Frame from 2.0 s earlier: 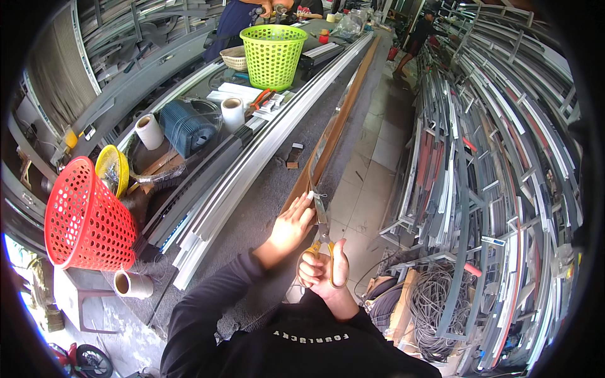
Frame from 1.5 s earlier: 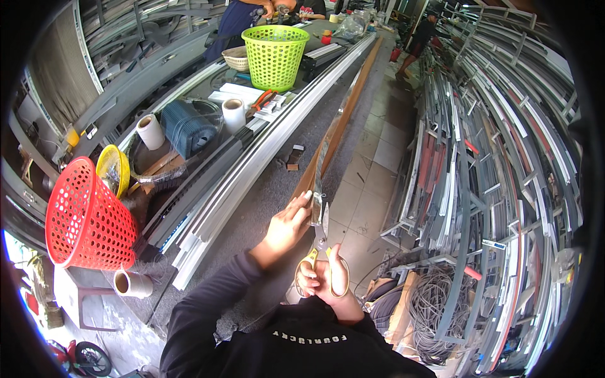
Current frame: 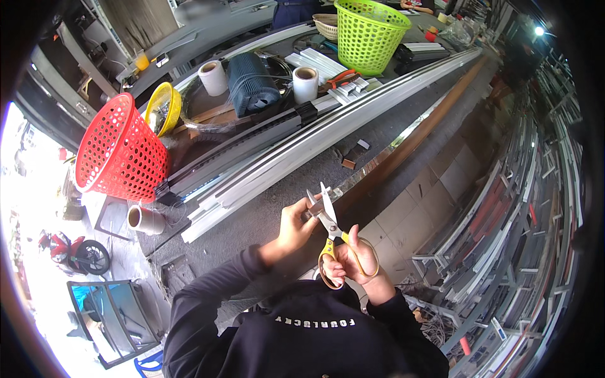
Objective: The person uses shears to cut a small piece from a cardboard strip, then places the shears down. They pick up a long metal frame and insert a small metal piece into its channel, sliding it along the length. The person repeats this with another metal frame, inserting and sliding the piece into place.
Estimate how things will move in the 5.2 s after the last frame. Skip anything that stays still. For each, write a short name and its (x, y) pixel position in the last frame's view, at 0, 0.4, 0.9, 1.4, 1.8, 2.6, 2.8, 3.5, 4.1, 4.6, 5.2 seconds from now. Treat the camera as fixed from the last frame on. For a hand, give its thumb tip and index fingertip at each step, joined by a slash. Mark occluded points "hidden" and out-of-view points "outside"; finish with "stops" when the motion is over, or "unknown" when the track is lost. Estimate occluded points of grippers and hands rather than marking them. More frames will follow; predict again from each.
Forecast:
yellow-handled shears: (334, 230) (329, 233) (318, 237) (350, 229) (437, 212) (485, 171) (489, 179) (511, 117) (507, 86) (501, 63) (489, 56)
long brown pleated strip: (414, 144) (418, 137) (422, 130) (367, 106) stops
thin shiny strip: (392, 146) (392, 145) (337, 182) hidden hidden hidden hidden hidden hidden hidden hidden
left hand: (317, 214)/(311, 211) (305, 218)/(303, 214) (289, 217)/(291, 211) (296, 209)/(284, 194) (424, 192)/(421, 182) (472, 144)/(468, 140) (481, 138)/(479, 136) (491, 118)/(485, 117) (502, 86)/(500, 86) (500, 72)/(499, 70) (488, 56)/(487, 53)
right hand: (358, 223)/(339, 267) (327, 237)/(335, 261) (308, 247)/(317, 257) (338, 239)/(347, 255) (432, 209)/(432, 223) (484, 171)/(486, 183) (487, 177)/(489, 186) (509, 117)/(515, 125) (506, 86)/(506, 90) (499, 63)/(499, 67) (487, 56)/(486, 59)

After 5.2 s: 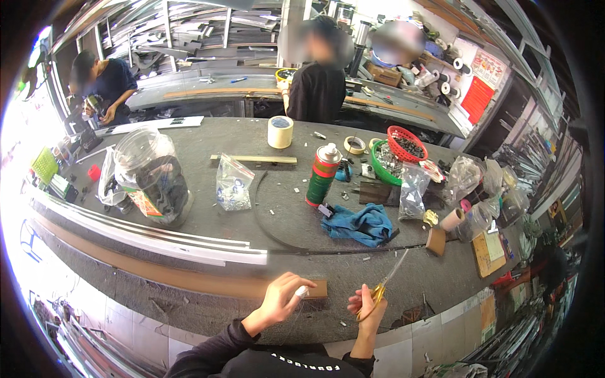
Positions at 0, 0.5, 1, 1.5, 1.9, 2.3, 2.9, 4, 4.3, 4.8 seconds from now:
yellow-handled shears: (381, 286) (345, 266) (343, 264) (343, 266) (344, 265) (344, 263) (347, 264) (360, 277) (364, 270) (359, 287)
long brown pleated strip: (151, 274) (162, 276) (167, 281) (171, 282) (161, 276) (165, 280) (153, 276) (179, 280) stops
left hand: (303, 292)/(312, 283) (320, 278)/(318, 268) (318, 278)/(315, 270) (315, 275)/(315, 269) (314, 275)/(312, 265) (315, 277)/(313, 265) (319, 274)/(314, 265) (320, 271)/(312, 274) (319, 271)/(311, 275) (315, 270)/(307, 277)
right hand: (365, 285)/(357, 291) (334, 273)/(331, 273) (331, 275)/(326, 275) (330, 277)/(324, 275) (331, 276)/(325, 274) (331, 276)/(325, 274) (339, 275)/(333, 275) (337, 289)/(329, 290) (357, 284)/(357, 287) (367, 308)/(373, 283)

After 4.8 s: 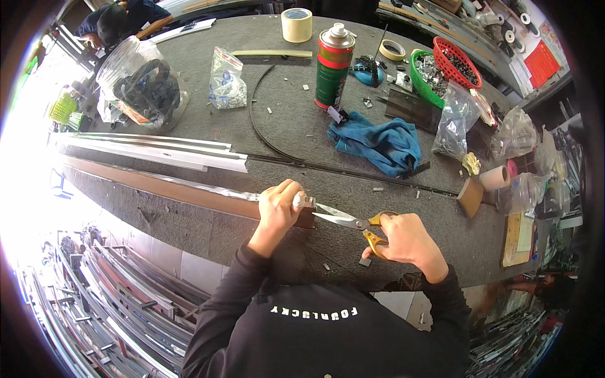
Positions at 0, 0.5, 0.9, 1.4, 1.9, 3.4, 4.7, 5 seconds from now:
yellow-handled shears: (361, 224) (352, 211) (339, 206) (352, 216) (344, 218) (309, 235) (340, 231) (348, 245)
thin shiny strip: (199, 186) (197, 185) (192, 184) (194, 186) (191, 187) (201, 186) (199, 203) (205, 204)
left hand: (306, 189)/(298, 196) (298, 194)/(304, 194) (269, 186)/(280, 182) (274, 183)/(274, 195) (283, 198)/(272, 207) (293, 215)/(299, 205) (300, 234)/(313, 208) (295, 242)/(306, 226)
right hand: (361, 256)/(381, 225) (361, 236)/(382, 207) (353, 228)/(365, 198) (361, 243)/(373, 217) (367, 189)/(373, 244) (277, 251)/(315, 254) (319, 230)/(323, 248) (317, 248)/(315, 262)

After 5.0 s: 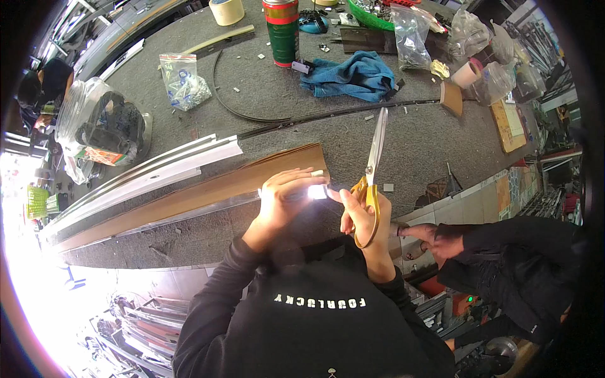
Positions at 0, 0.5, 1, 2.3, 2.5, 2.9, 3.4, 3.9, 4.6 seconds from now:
yellow-handled shears: (370, 175) (362, 218) (362, 216) (355, 214) (355, 211) (352, 207) (382, 190) (366, 182) (349, 210)
thin shiny strip: (213, 206) (210, 207) (208, 208) (208, 213) (204, 213) (204, 213) (204, 215) (206, 216) (210, 212)
left hand: (316, 199)/(320, 178) (311, 200)/(309, 181) (309, 201)/(312, 181) (302, 214)/(301, 187) (304, 213)/(301, 189) (305, 211)/(299, 187) (305, 206)/(302, 192) (302, 204)/(304, 189) (305, 196)/(303, 181)
right hand: (342, 190)/(346, 206) (394, 220)/(378, 252) (391, 211)/(390, 247) (366, 209)/(395, 227) (365, 204)/(395, 223) (363, 199)/(391, 222) (394, 216)/(418, 193) (381, 208)/(402, 178) (329, 239)/(369, 225)

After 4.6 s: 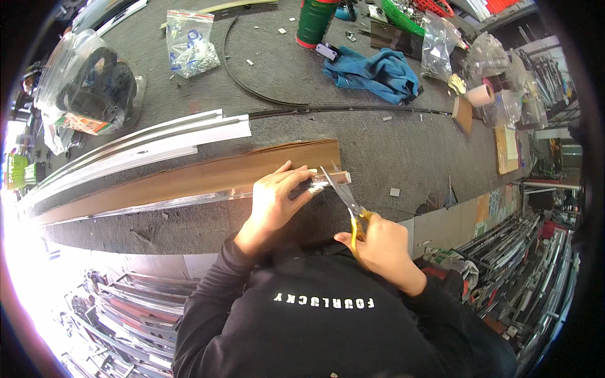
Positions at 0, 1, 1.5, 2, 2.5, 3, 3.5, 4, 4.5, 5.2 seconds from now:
yellow-handled shears: (354, 210) (367, 176) (347, 100) stops
thin grey cord: hidden hidden (302, 213) (315, 196) (371, 201) (437, 204) (487, 191) (507, 165) (487, 165) hidden
left hand: (310, 190)/(311, 173) (314, 194)/(310, 174) (283, 211)/(276, 208) (358, 235)/(340, 212) (349, 271)/(346, 247) (388, 268)/(397, 252) (502, 214)/(500, 201) (517, 166)/(514, 158) (500, 169)/(500, 163) (500, 162)/(501, 155)
right hand: (332, 238)/(369, 226) (350, 189)/(367, 205) (358, 144)/(361, 146) (318, 212)/(317, 205) (416, 203)/(409, 214) (503, 216)/(499, 215) (531, 204)/(530, 202) (549, 175)/(549, 173) (525, 163)/(523, 165) (491, 155)/(487, 154)

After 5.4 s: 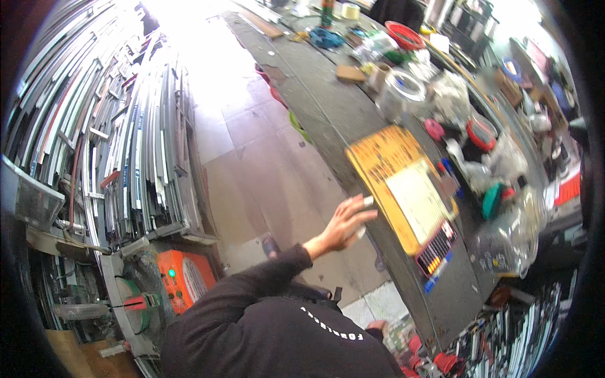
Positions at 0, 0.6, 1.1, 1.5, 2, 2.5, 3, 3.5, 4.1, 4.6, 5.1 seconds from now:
long brown pleated strip: (260, 25) (260, 25) (260, 25) (260, 25) (260, 25) (260, 25) (260, 25) (260, 25) outside stops
left hand: (361, 229)/(374, 214) (239, 145)/(239, 136) (224, 98)/(225, 96) (204, 90)/(208, 92) (207, 72)/(210, 76) (193, 64)/(196, 67) (191, 53)/(191, 57) (182, 47)/(184, 49) (206, 0)/(209, 0) outside (208, 2)/(209, 2)
right hand: (387, 314)/(384, 312) (306, 225)/(305, 232) (274, 160)/(276, 168) (250, 119)/(254, 127) (239, 84)/(242, 90) (224, 59)/(229, 62) (207, 10)/(206, 12) outside outside outside outside

